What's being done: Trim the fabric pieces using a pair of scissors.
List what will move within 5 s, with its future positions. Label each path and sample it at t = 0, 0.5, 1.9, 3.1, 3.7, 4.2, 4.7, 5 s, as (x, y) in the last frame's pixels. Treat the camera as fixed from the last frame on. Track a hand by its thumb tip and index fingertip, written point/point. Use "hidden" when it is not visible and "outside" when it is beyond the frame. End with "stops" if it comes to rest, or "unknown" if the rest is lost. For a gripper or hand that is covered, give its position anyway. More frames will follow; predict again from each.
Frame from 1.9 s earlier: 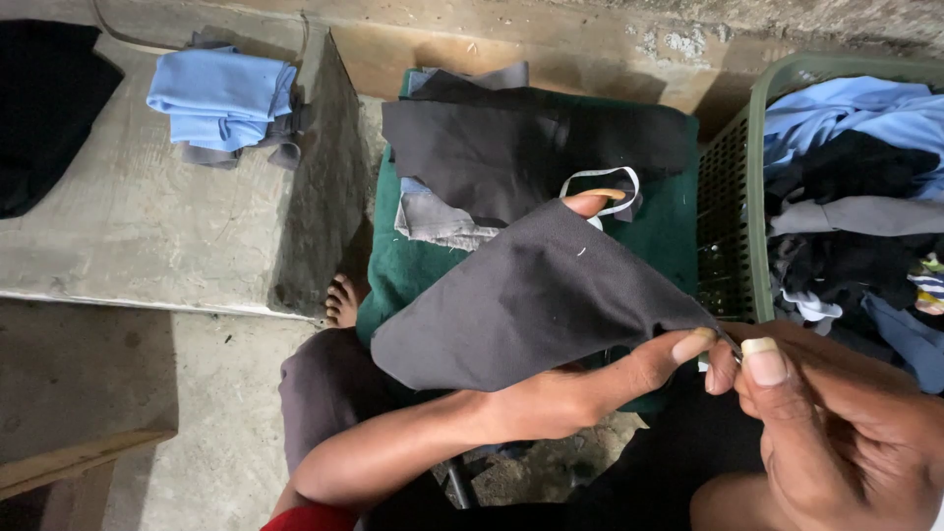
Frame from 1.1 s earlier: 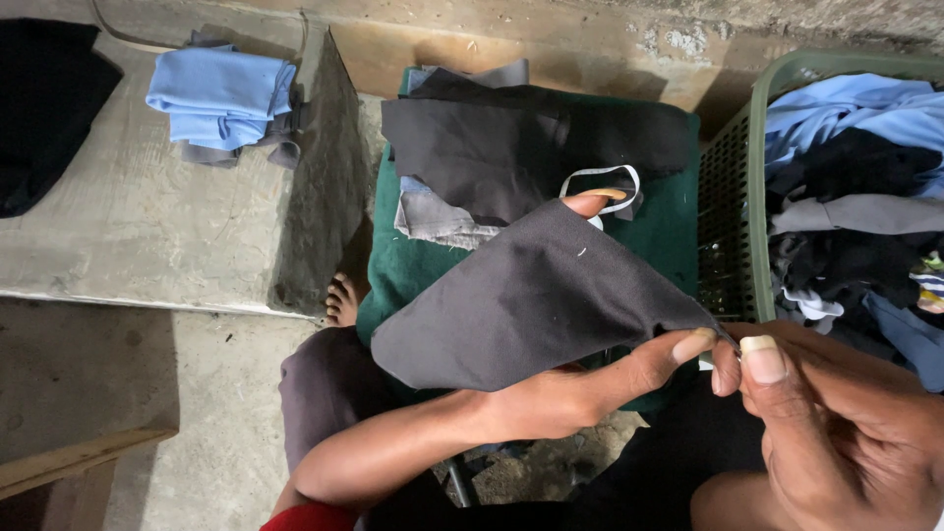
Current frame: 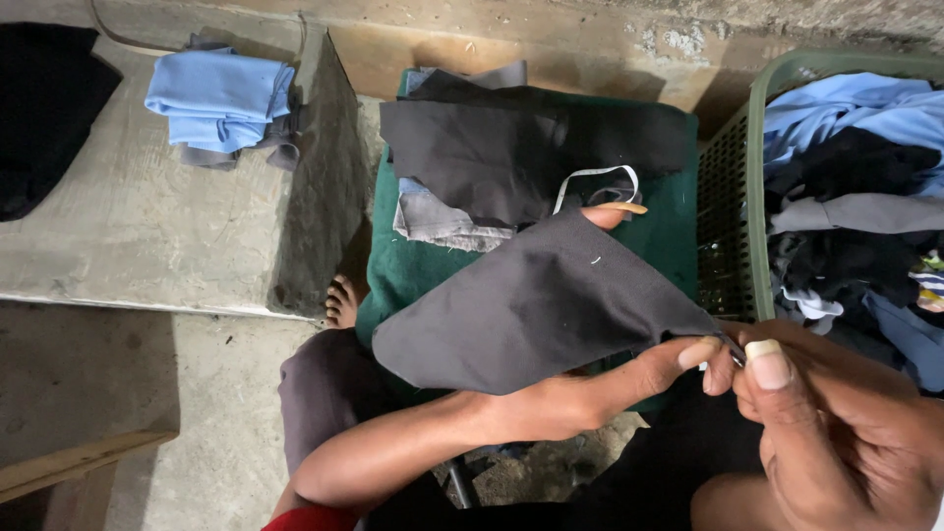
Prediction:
small thread snips: (737, 354) (734, 352) (734, 351) (736, 356) (737, 358) (734, 354) (785, 371) (817, 372)
left hand: (716, 358)/(731, 391) (718, 353)/(723, 390) (713, 362)/(727, 392) (710, 379)/(730, 390) (714, 361)/(723, 395) (706, 379)/(729, 378) (702, 364)/(694, 304) (705, 375)/(667, 235)
right hand: (769, 349)/(719, 374) (762, 342)/(717, 375) (761, 344)/(718, 382) (752, 341)/(732, 402) (754, 342)/(720, 380) (750, 337)/(731, 392) (713, 368)/(726, 327) (737, 321)/(717, 352)

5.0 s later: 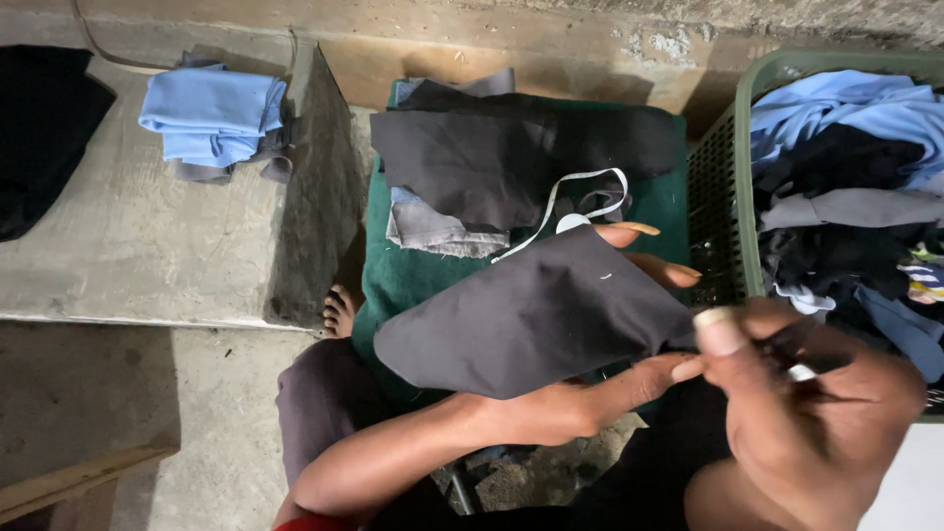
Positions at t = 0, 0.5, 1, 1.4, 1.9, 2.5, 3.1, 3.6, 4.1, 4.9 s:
dark gray fabric piece: (538, 316) (533, 313) (528, 298) (525, 304) (542, 290) (532, 271) (546, 258) (541, 294) (553, 334) (607, 356)
small thread snips: (792, 358) (780, 358) (811, 340) (766, 332) (752, 217) (682, 215) (635, 213) stops
left hand: (685, 364)/(643, 230) (669, 366)/(644, 272) (647, 303)/(619, 235) (653, 310)/(632, 260) (647, 316)/(626, 212) (607, 293)/(602, 251) (441, 216)/(522, 234) (435, 289)/(502, 280) (483, 329)/(481, 289) (529, 359)/(540, 339)
right hand: (719, 313)/(702, 344) (690, 337)/(697, 324) (744, 298)/(717, 334) (681, 316)/(688, 302) (713, 192)/(687, 217) (612, 226)/(651, 214) (562, 254)/(591, 302) (624, 296)/(653, 357) (613, 369)/(608, 384) (672, 360)/(674, 306)

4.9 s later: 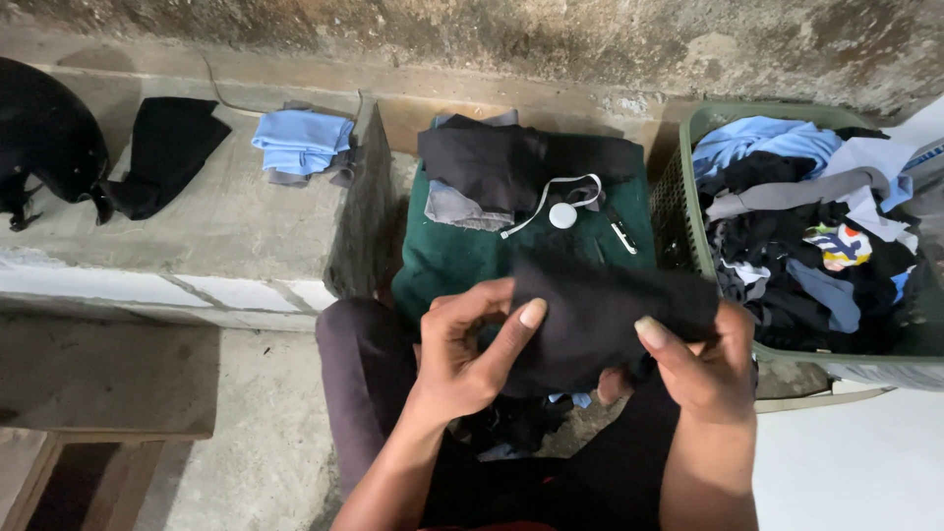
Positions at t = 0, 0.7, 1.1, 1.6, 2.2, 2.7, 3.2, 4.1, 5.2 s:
dark gray fabric piece: (593, 317) (544, 337) (528, 338) (506, 332) (504, 315) (498, 291) (489, 287) (509, 236) (554, 228)
small thread snips: (621, 236) (621, 236) (621, 236) (621, 236) (621, 236) (621, 236) (619, 250) (658, 226) (642, 285)
left hand: (535, 311)/(543, 293) (555, 361)/(532, 354) (509, 301)/(488, 329) (540, 344)/(468, 328) (531, 320)/(471, 313) (511, 277)/(447, 292) (507, 277)/(435, 301) (527, 236)/(454, 261) (574, 226)/(503, 244)
right hand: (644, 328)/(642, 287) (590, 341)/(589, 293) (553, 328)/(562, 284) (561, 333)/(557, 297) (594, 292)/(575, 271) (549, 349)/(560, 337) (606, 244)/(611, 245) (652, 242)/(653, 237) (652, 287)/(647, 272)

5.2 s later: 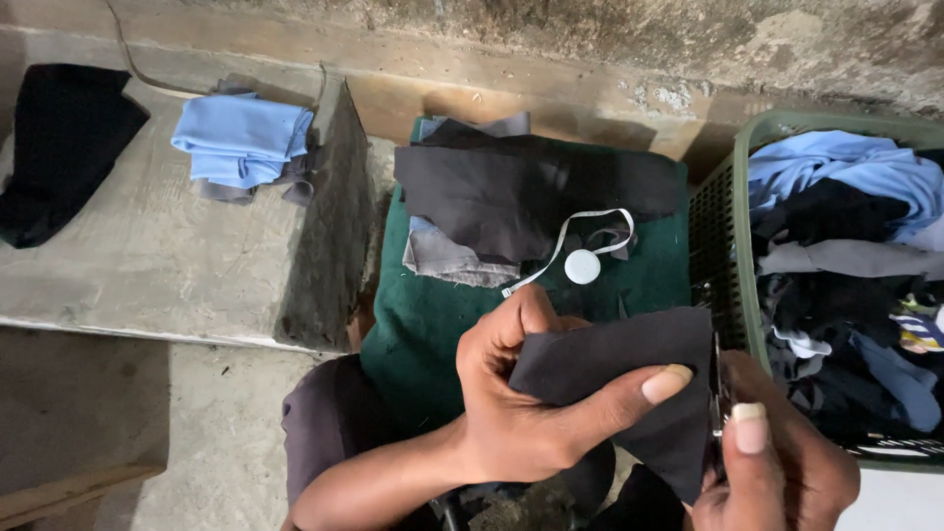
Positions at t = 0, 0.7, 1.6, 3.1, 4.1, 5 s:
right hand: (741, 410)/(720, 363) (724, 401)/(714, 399) (722, 396)/(709, 397) (720, 402)/(733, 417) (714, 396)/(732, 404) (718, 396)/(727, 413)

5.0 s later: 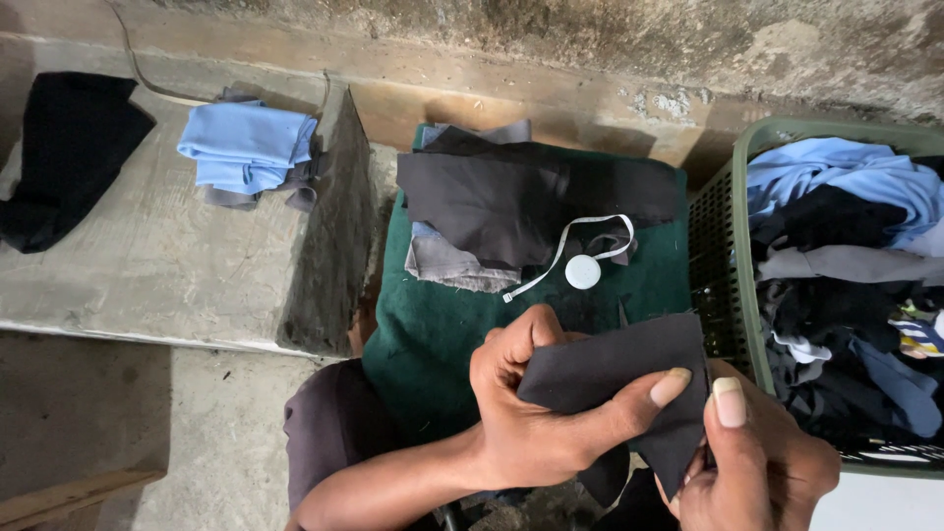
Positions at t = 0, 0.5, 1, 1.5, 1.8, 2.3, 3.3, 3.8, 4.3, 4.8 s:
dark gray fabric piece: (625, 370) (629, 375) (631, 378) (632, 377) (633, 379) (637, 381) (639, 384) stops
left hand: (667, 379)/(544, 385) (670, 382)/(553, 387) (672, 387)/(554, 390) (674, 388)/(553, 391) (675, 390)/(555, 392) (675, 390)/(560, 392) (682, 392)/(563, 392) stops
right hand: (717, 400)/(726, 417) (730, 401)/(729, 422) (725, 402)/(722, 417) (725, 390)/(683, 407) (723, 394)/(682, 400) (734, 397)/(720, 425) (728, 393)/(685, 392) (732, 398)/(723, 420) (727, 397)/(716, 407) (736, 398)/(738, 419)

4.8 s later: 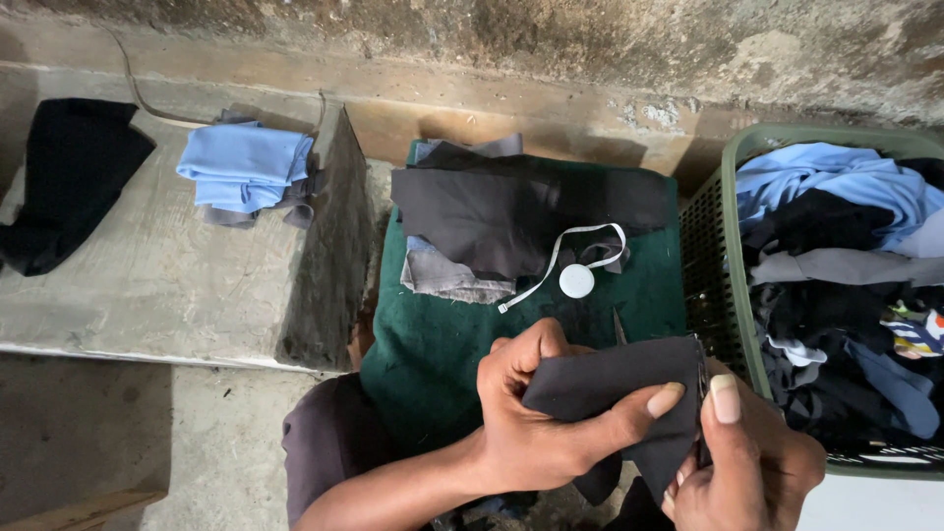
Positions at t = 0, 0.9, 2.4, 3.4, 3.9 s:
dark gray fabric piece: (624, 385) (623, 381) (625, 381) (633, 384) (643, 381)
small thread snips: (704, 379) (701, 375) (699, 367) (760, 364) (768, 346)
left hand: (660, 392)/(552, 399) (659, 390)/(553, 395) (663, 385)/(552, 393) (671, 387)/(580, 381) (658, 355)/(643, 360)
right hand: (720, 397)/(725, 418) (715, 400)/(729, 405) (715, 393)/(725, 402) (699, 343)/(691, 341) (721, 322)/(691, 341)

